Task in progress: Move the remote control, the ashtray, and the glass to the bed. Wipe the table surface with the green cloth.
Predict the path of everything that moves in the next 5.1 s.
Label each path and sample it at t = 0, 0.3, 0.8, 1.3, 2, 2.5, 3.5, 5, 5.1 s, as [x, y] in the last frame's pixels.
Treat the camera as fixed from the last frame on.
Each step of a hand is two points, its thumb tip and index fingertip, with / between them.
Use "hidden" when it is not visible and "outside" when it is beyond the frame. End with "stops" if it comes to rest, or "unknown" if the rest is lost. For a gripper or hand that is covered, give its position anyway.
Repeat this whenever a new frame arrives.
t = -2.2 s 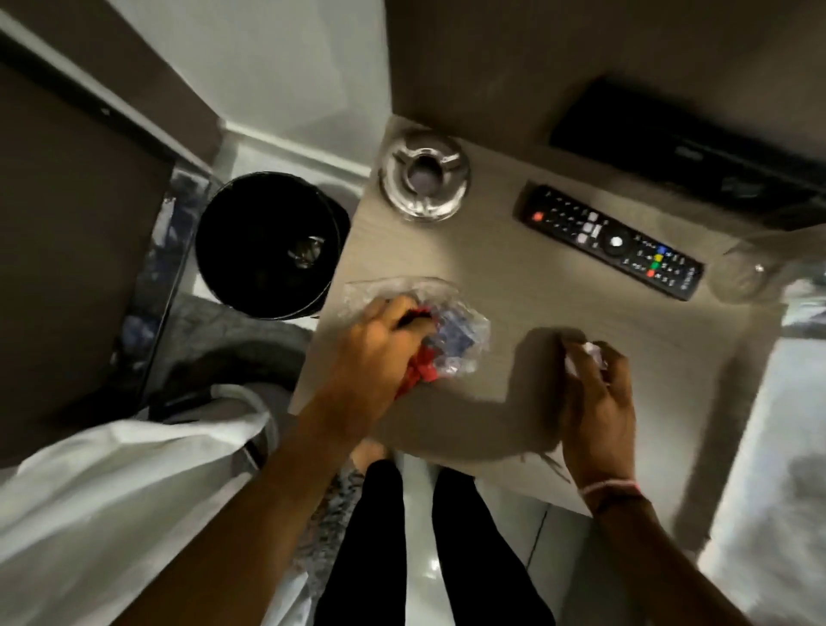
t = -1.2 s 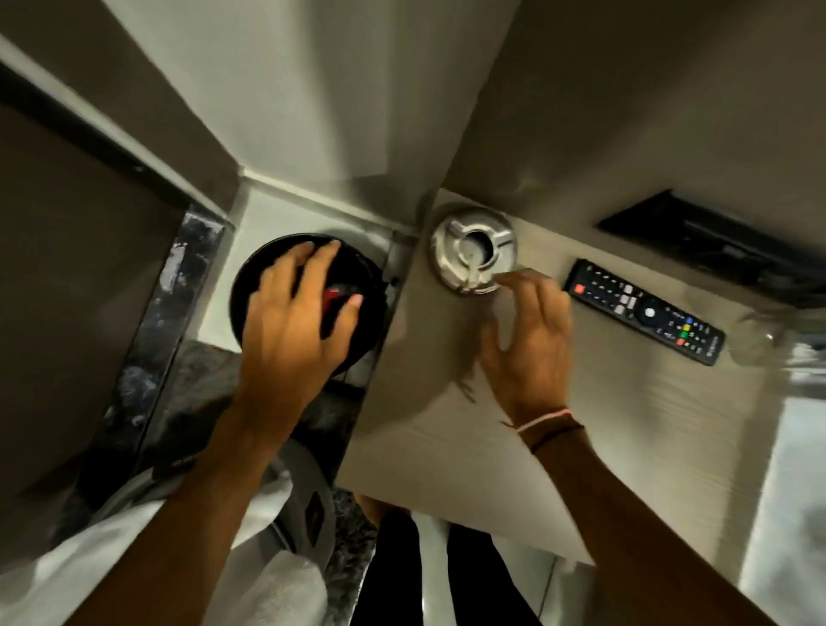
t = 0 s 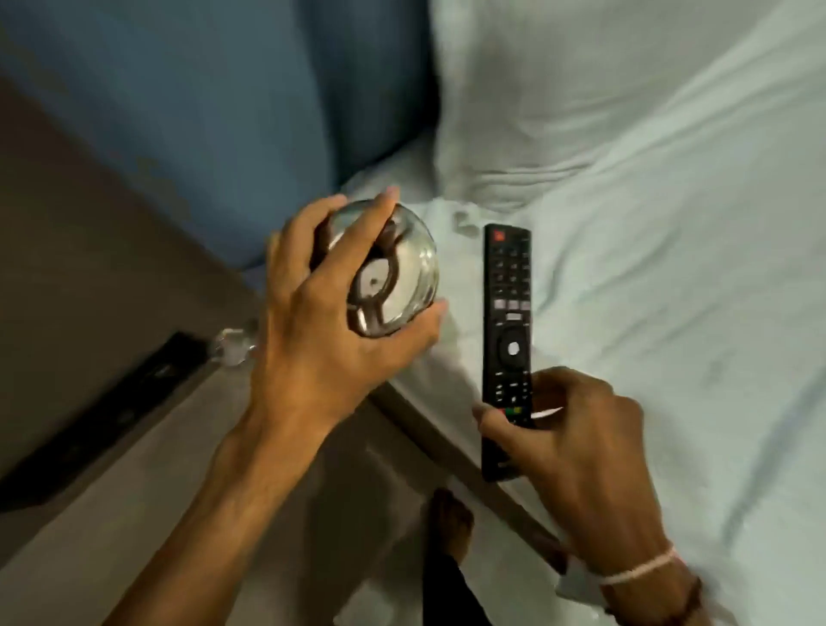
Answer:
round steel ashtray: [377, 268] [698, 335] [702, 359] [699, 357] stops
black remote control: [507, 351] [823, 402] [817, 411] hidden hidden [803, 419] stops
clear drinking glass: [240, 346] [240, 346] [240, 346] [240, 346] [346, 333] [613, 245] hidden hidden hidden
green cloth: hidden hidden hidden hidden hidden hidden outside [365, 485] [342, 453]
left hand: [438, 305]/[386, 194] [758, 387]/[739, 297] [765, 405]/[735, 310] [267, 439]/[219, 393] [307, 410]/[255, 338] [514, 344]/[460, 270] unknown
right hand: [465, 407]/[499, 401] [765, 405]/[792, 457] [758, 417]/[808, 454] [317, 378]/[306, 320] [337, 321]/[363, 286] [640, 177]/[670, 176] outside [326, 504]/[348, 445] [304, 473]/[325, 418]

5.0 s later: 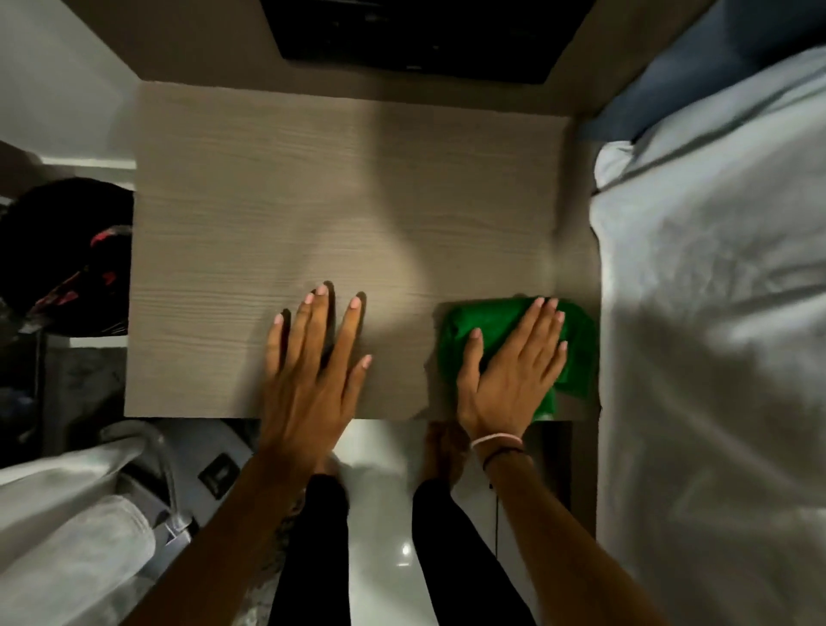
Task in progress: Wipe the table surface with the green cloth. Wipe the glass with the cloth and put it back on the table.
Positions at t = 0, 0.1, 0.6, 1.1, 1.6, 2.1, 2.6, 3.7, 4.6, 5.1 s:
clear drinking glass: hidden hidden hidden hidden hidden hidden outside [720, 92] [532, 124] [484, 188]
green cloth: [519, 351] [522, 305] [350, 147] [230, 310] [441, 267] [218, 236] [218, 236] [218, 236] [218, 236] [243, 231]
left hand: [360, 351]/[345, 300] [341, 329]/[321, 277] [158, 256]/[103, 184] [120, 318]/[58, 236] [204, 318]/[161, 245] [112, 262]/[53, 149] outside [521, 151]/[491, 10] [302, 172]/[261, 88] [240, 252]/[210, 206]
right hand: [478, 331]/[540, 304] [482, 285]/[543, 258] [279, 133]/[347, 107] [165, 367]/[178, 300] [375, 285]/[440, 225] [225, 241]/[235, 151] outside [726, 37]/[644, 101] [554, 113]/[489, 123] [510, 154]/[445, 185]

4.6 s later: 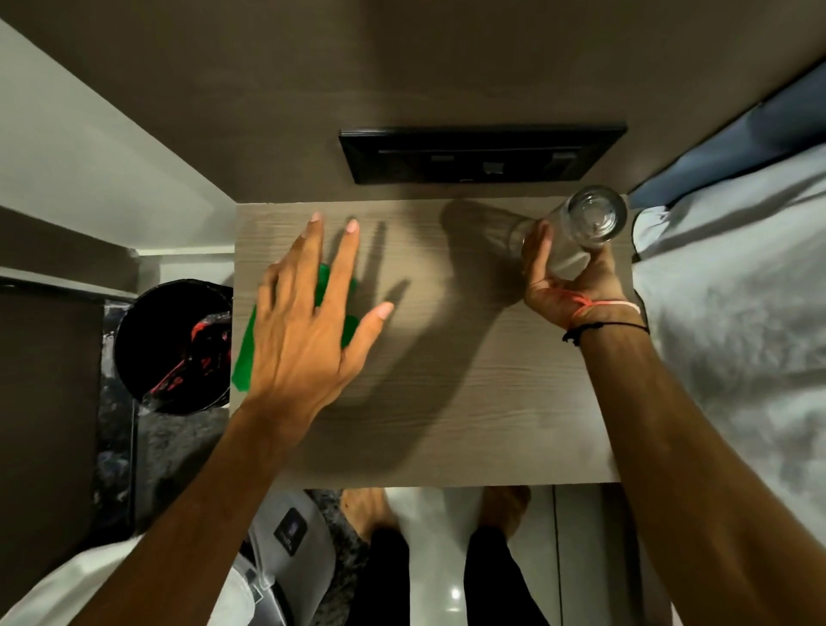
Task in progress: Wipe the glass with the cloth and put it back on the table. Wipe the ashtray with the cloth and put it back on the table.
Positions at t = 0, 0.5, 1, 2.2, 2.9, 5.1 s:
clear drinking glass: [570, 232] [533, 294] [484, 341] [499, 330] [604, 226] [606, 211]
green cloth: [292, 330] [315, 319] [475, 303] [471, 341] [494, 354] [418, 328]
left hand: [382, 297]/[344, 230] [316, 342]/[291, 304] [465, 287]/[466, 230] [462, 326]/[464, 281] [503, 341]/[517, 312] [392, 323]/[407, 278]
right hand: [587, 211]/[529, 222] [552, 256]/[494, 281] [509, 302]/[462, 299] [509, 295]/[462, 298] [622, 217]/[566, 221] [470, 263]/[428, 253]

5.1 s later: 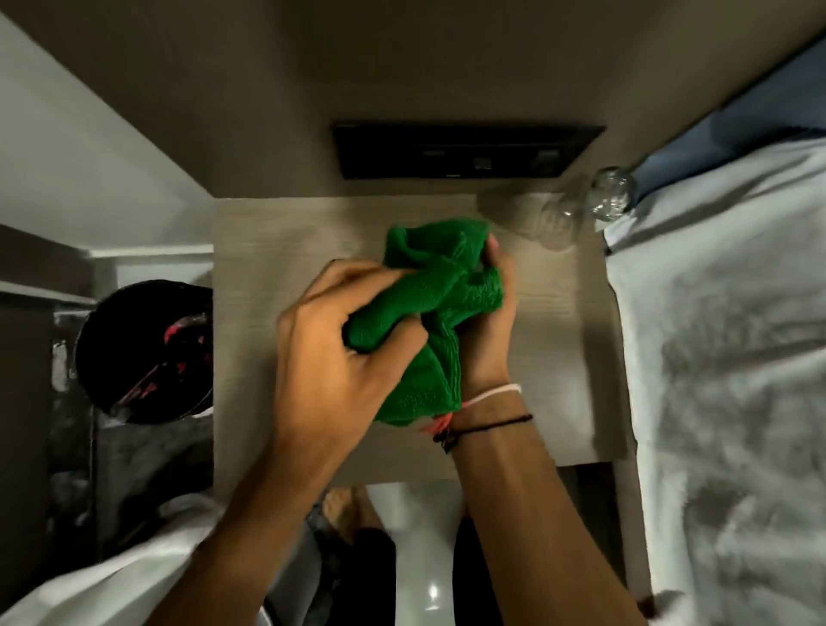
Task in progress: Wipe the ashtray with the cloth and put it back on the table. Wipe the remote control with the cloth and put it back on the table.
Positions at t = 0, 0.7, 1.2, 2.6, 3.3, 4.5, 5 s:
round steel ashtray: hidden hidden [362, 261] hidden hidden [253, 243] [253, 243]
black remote control: hidden hidden hidden outside outside [379, 375] [418, 291]
green cloth: [429, 316] [360, 271] [305, 314] outside outside [418, 335] [320, 417]
left hand: [409, 310]/[421, 266] [352, 272]/[361, 229] [298, 327]/[300, 291] outside outside [419, 321]/[424, 293] [327, 400]/[352, 380]
right hand: [473, 253]/[431, 244] [397, 268]/[342, 254] [396, 233]/[385, 256] outside outside [419, 328]/[375, 324] unknown

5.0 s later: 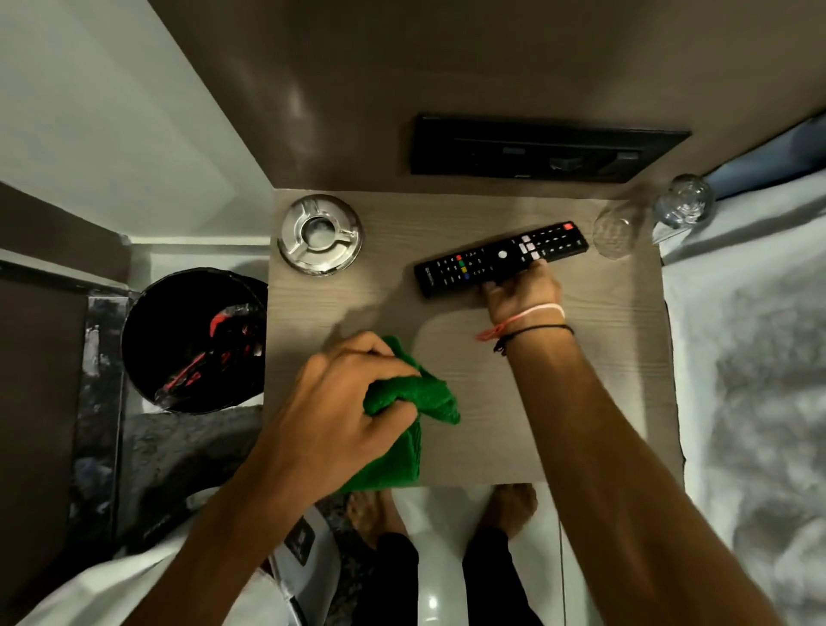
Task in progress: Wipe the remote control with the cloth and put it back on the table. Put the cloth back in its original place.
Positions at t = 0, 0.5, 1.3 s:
black remote control: [488, 291] [497, 246] [632, 445]
green cloth: [400, 413] [444, 352] outside
left hand: [414, 396]/[428, 377] [441, 360]/[447, 309] outside/[356, 568]

